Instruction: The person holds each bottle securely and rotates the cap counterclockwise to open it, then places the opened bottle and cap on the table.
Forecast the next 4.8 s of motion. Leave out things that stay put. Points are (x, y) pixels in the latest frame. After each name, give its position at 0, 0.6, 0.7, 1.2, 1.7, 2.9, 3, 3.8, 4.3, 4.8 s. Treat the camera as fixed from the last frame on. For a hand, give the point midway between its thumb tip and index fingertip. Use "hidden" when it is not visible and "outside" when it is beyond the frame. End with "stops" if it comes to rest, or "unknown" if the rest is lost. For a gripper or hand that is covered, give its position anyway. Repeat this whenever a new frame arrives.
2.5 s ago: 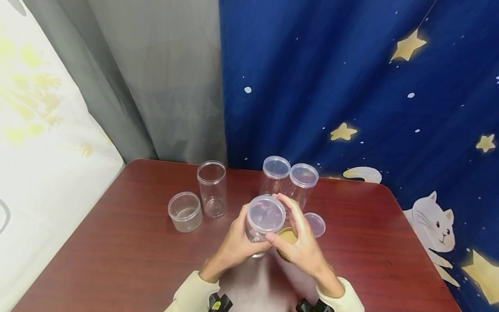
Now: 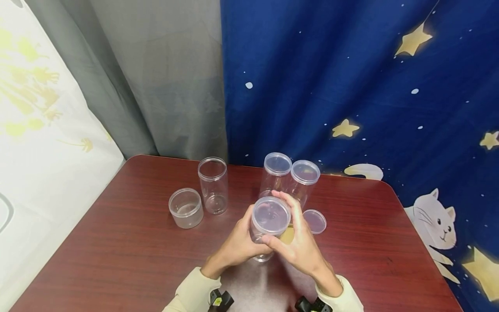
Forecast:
tall clear plastic jar: (267, 234) (265, 231) (265, 231) (266, 232) (266, 235) (268, 228) (268, 228) (266, 225) (254, 215) (249, 201)
clear plastic lid: (271, 215) (271, 212) (271, 212) (270, 213) (271, 215) (275, 215) (275, 215) (277, 214) (290, 207) (309, 211)
left hand: (267, 227) (267, 221) (267, 221) (267, 223) (269, 226) (269, 224) (270, 224) (268, 225) (254, 210) (247, 197)
right hand: (267, 216) (266, 215) (266, 215) (265, 214) (267, 215) (266, 213) (265, 215) (269, 214) (283, 202) (303, 210)

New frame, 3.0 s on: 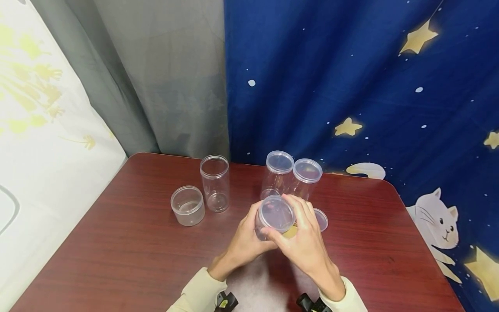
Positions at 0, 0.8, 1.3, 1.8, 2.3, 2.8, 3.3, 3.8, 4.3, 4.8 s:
tall clear plastic jar: (270, 226) (268, 224) (256, 213) (251, 200) (243, 192) (232, 185) (228, 184) stops
clear plastic lid: (278, 213) (279, 212) (292, 205) (312, 209) (321, 225) (324, 237) (326, 241) (326, 245) stops
tall clear plastic jar: (216, 184) (216, 184) (216, 184) (216, 184) (213, 180) (205, 174) stops
left hand: (272, 222) (270, 223) (256, 208) (249, 195) (237, 187) (226, 181) (220, 180) (239, 187) (261, 190) (267, 181)
right hand: (267, 213) (271, 212) (285, 201) (305, 209) (315, 225) (317, 237) (321, 241) (323, 247) (320, 249) (318, 249)

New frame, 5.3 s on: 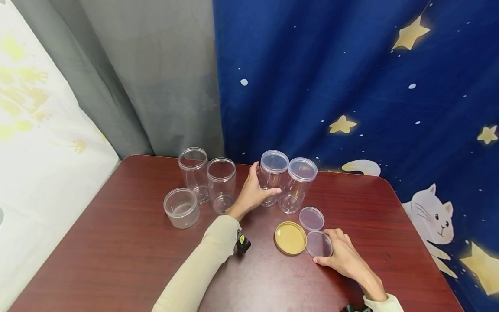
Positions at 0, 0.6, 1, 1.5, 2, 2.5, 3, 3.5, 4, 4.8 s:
tall clear plastic jar: (271, 179) (269, 182) (265, 186) (253, 199) (255, 210) (265, 223) (267, 226) (266, 227) (267, 233) (265, 235)
clear plastic lid: (274, 161) (271, 164) (267, 167) (255, 179) (259, 191) (271, 204) (272, 207) (272, 210) (272, 216) (271, 216)
left hand: (264, 176) (265, 179) (262, 183) (252, 197) (255, 211) (266, 221) (268, 220) (268, 223) (270, 227) (271, 228)
right hand: (314, 248) (314, 248) (314, 248) (317, 241) (304, 217) (274, 206) (266, 208) (263, 210) (261, 215) (263, 217)

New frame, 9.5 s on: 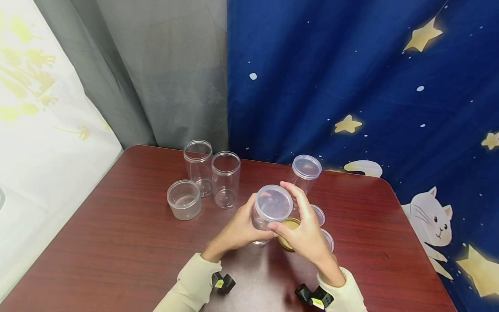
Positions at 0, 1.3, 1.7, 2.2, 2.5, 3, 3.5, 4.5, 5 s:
tall clear plastic jar: (267, 220) (268, 224) (268, 227) (268, 230) (268, 230) (268, 226) stops
clear plastic lid: (274, 202) (276, 207) (276, 211) (276, 212) (276, 213) (274, 209) stops

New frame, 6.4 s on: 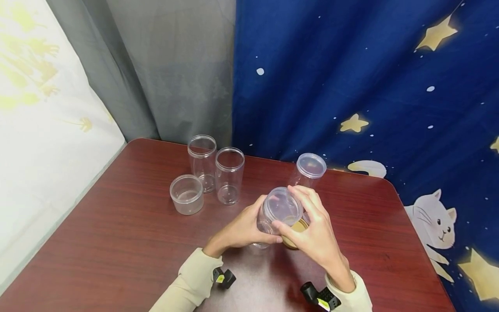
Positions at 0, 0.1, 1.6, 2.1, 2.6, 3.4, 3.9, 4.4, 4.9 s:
tall clear plastic jar: (271, 222) (271, 221) (238, 203) (233, 204) (230, 203) (226, 201) stops
clear plastic lid: (283, 205) (285, 205) (305, 201) (314, 205) (321, 208) (332, 210) (338, 212) (345, 218) (344, 221)
left hand: (276, 221) (276, 220) (240, 203) (234, 202) (231, 203) (225, 201) stops
right hand: (277, 206) (278, 205) (300, 201) (311, 204) (317, 205) (326, 207) (333, 213) (341, 219) (341, 221)

